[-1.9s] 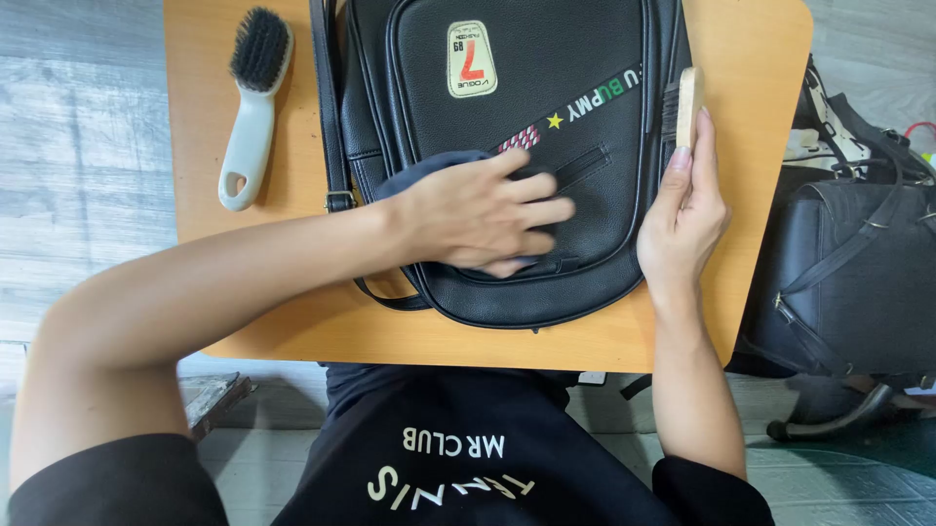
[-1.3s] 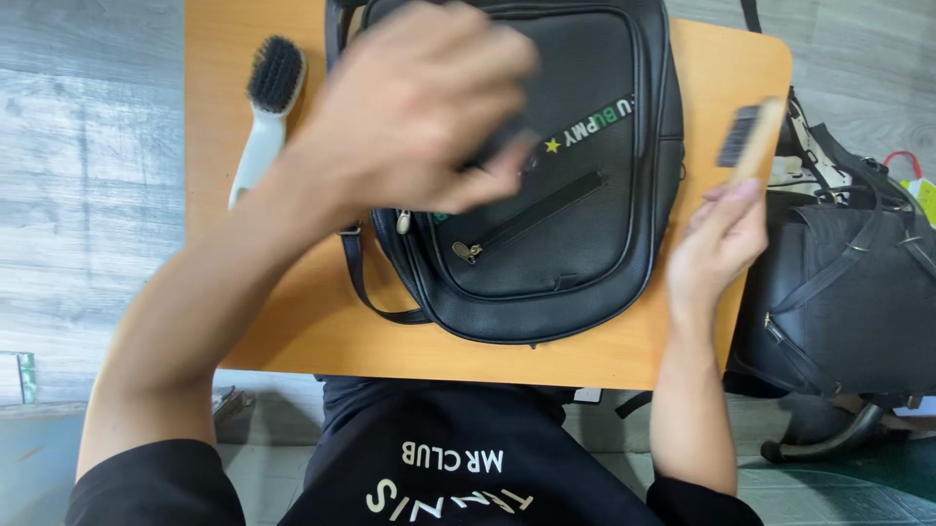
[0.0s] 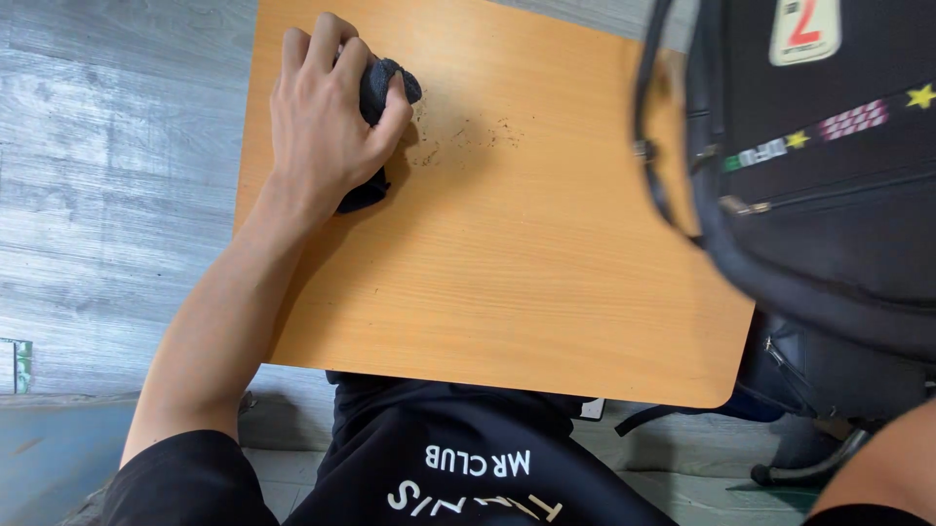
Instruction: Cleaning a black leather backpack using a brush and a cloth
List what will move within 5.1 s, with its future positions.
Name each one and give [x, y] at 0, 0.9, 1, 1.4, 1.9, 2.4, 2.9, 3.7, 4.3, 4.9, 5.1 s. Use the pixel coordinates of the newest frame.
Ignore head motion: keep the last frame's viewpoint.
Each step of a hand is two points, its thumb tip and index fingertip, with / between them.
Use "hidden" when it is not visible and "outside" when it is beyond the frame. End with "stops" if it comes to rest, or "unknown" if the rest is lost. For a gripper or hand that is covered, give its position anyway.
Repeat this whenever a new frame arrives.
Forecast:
black leather backpack: [826, 139] [571, 164] [572, 164] [573, 161] [573, 161] [570, 157] [574, 157] [570, 163] [593, 156] [602, 160] [602, 160]
dark blue-gray cloth: [376, 124] [378, 124] [378, 124] [380, 122] [358, 93] [335, 84] [434, 251] [381, 250] [436, 327] [465, 147] [472, 154]
small wooden brush: hidden [452, 375] [460, 389] [572, 214] [569, 204] [654, 136] [479, 425] [617, 336] [735, 282] [596, 140] [609, 129]
left hand: [401, 77]/[363, 80] [406, 84]/[368, 83] [407, 86]/[369, 82] [410, 82]/[368, 81] [361, 45]/[335, 65] [327, 52]/[306, 72] [457, 258]/[417, 229] [407, 259]/[379, 231] [444, 341]/[449, 308] [508, 141]/[511, 115] [512, 212]/[526, 157]
right hand: [850, 112]/[918, 57] [455, 310]/[489, 305] [460, 324]/[490, 300] [628, 216]/[628, 209] [581, 227]/[590, 205] [611, 194]/[656, 152] [512, 404]/[506, 418] [582, 366]/[617, 331] [677, 319]/[739, 331] [581, 154]/[617, 142] [608, 138]/[633, 125]

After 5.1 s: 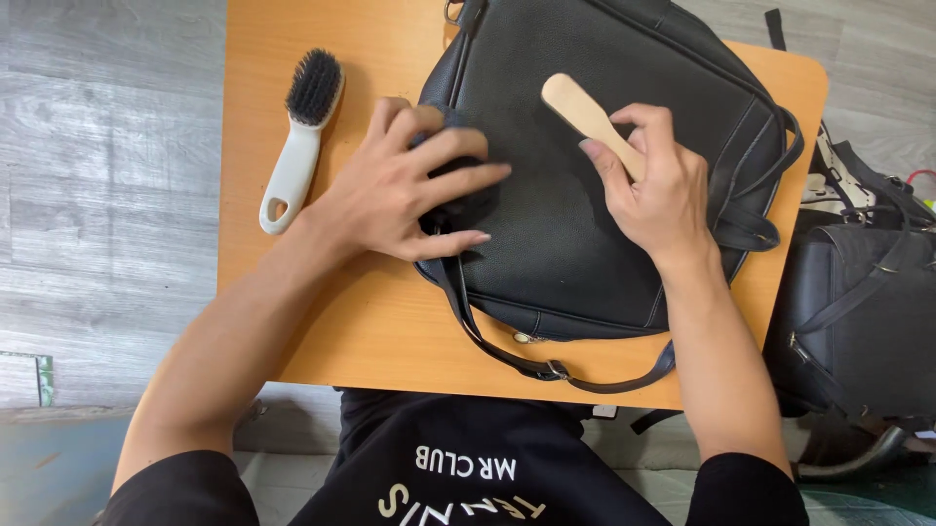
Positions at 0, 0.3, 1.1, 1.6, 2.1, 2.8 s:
dark blue-gray cloth: [443, 168] [450, 169] [435, 147] [433, 144] [424, 150] [437, 141]
small wooden brush: [597, 129] [536, 171] [571, 138] [551, 157] [537, 172] [535, 166]
left hand: [489, 227]/[501, 168] [480, 183]/[487, 147] [453, 127]/[462, 110] [466, 148]/[450, 115] [440, 129]/[459, 123] [476, 140]/[447, 106]
right hand: [596, 138]/[623, 123] [551, 181]/[554, 134] [580, 154]/[578, 112] [562, 177]/[546, 146] [559, 180]/[538, 145] [549, 176]/[539, 140]

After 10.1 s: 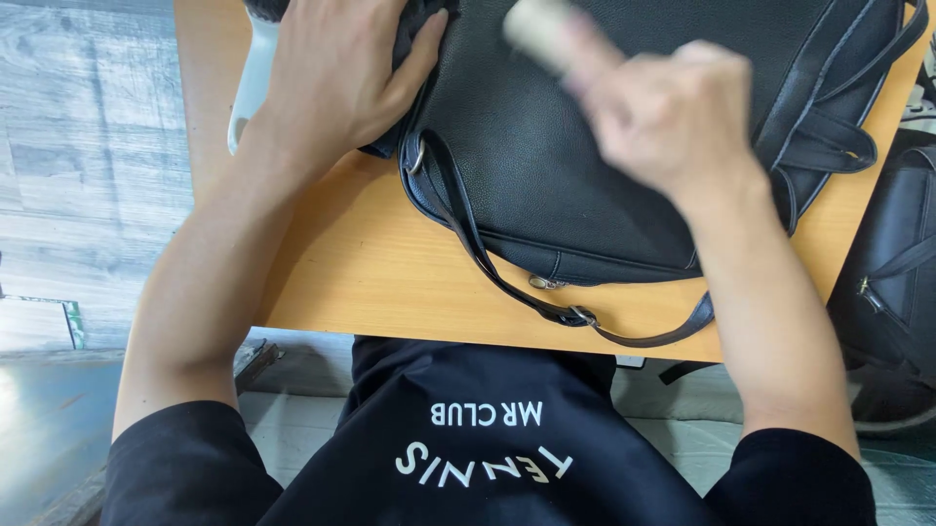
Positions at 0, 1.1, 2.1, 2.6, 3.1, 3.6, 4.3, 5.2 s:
dark blue-gray cloth: [409, 44] [418, 25] [430, 29] [487, 134] [462, 39] [458, 37] [564, 162] [521, 58]
small wooden brush: [567, 56] [552, 215] [578, 238] [698, 52] [712, 52] [719, 48] stops
left hand: [437, 16]/[403, 9] [440, 16]/outside [445, 15]/outside [600, 259]/[602, 248] [619, 164]/[629, 107] [587, 144]/[613, 106] [573, 205]/[667, 123] [542, 206]/[602, 137]
right hand: [590, 80]/[579, 49] [579, 214]/[560, 163] [619, 231]/[592, 196] [708, 80]/[736, 17] [718, 84]/[744, 20] [722, 82]/[749, 17] [719, 84]/[746, 23] [725, 86]/[753, 26]

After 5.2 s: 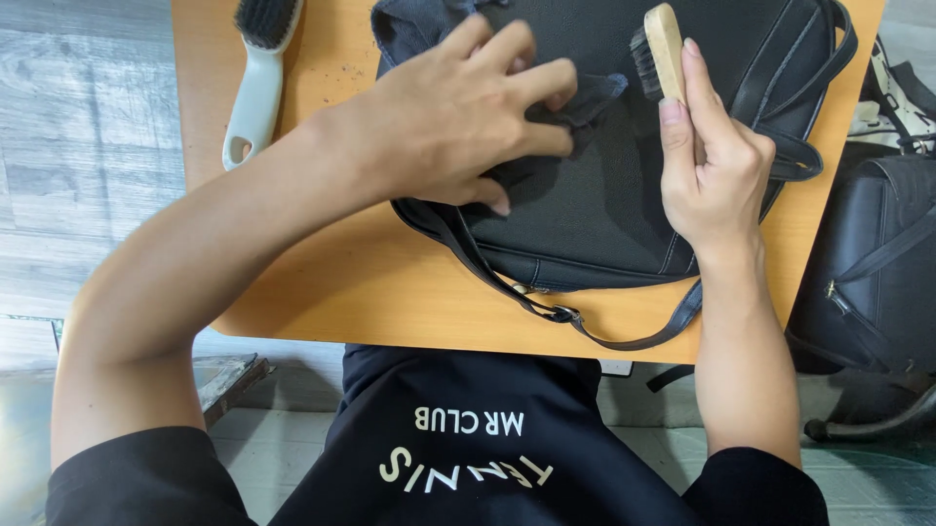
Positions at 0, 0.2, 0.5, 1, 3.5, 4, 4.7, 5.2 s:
dark blue-gray cloth: [490, 80] [491, 82] [503, 112] [516, 101] hidden [426, 44] stops
small wooden brush: [668, 73] [669, 75] [669, 76] [673, 73] [550, 112] [564, 94] [610, 60] [563, 95]
left hand: [515, 214]/[566, 150] [549, 140]/[563, 116] [561, 190]/[580, 175] [530, 150]/[552, 155] unknown
right hand: [674, 104]/[693, 51] [673, 104]/[692, 51] [674, 105]/[693, 52] [680, 104]/[699, 49] [571, 133]/[556, 82] [579, 121]/[574, 64] [618, 87]/[628, 28] [574, 123]/[574, 69]

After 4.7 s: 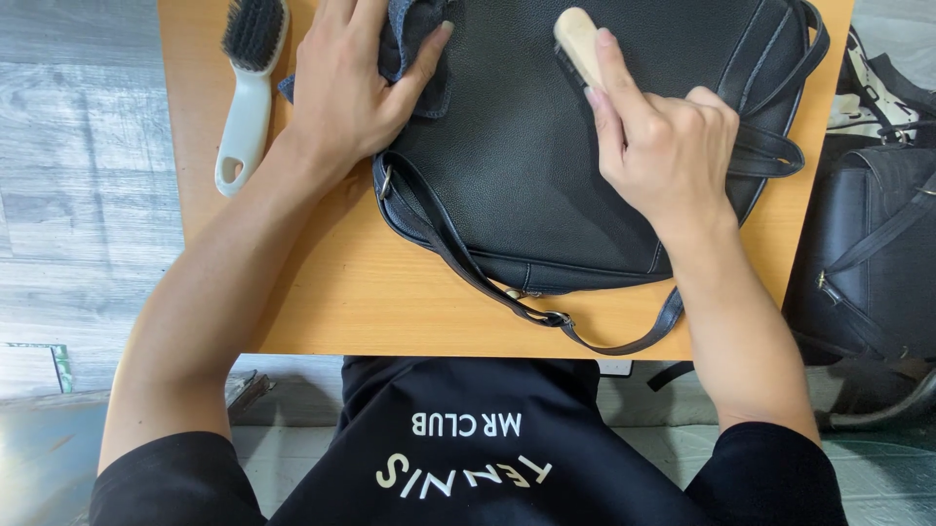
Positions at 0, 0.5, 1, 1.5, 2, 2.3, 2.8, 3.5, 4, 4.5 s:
dark blue-gray cloth: [409, 51] [408, 51] [408, 51] [406, 50] [408, 45] [408, 44] [410, 47] [412, 42] [411, 40] [426, 36]
small wooden brush: [589, 64] [546, 100] [501, 166] [506, 164] [613, 49] [570, 75] [646, 26] [596, 56] [651, 21] [569, 85]
left hand: [442, 31]/[405, 1] [440, 30]/[404, 1] [440, 31]/[407, 2] [438, 31]/outside [438, 33]/outside [440, 33]/outside [442, 32]/outside [444, 33]/outside [448, 36]/outside [466, 55]/[444, 5]
right hand: [599, 90]/[604, 33] [558, 127]/[554, 74] [513, 181]/[494, 141] [522, 176]/[497, 140] [618, 77]/[626, 22] [578, 102]/[560, 58] [640, 62]/[647, 5] [621, 96]/[584, 20] [641, 56]/outside [577, 111]/[559, 69]

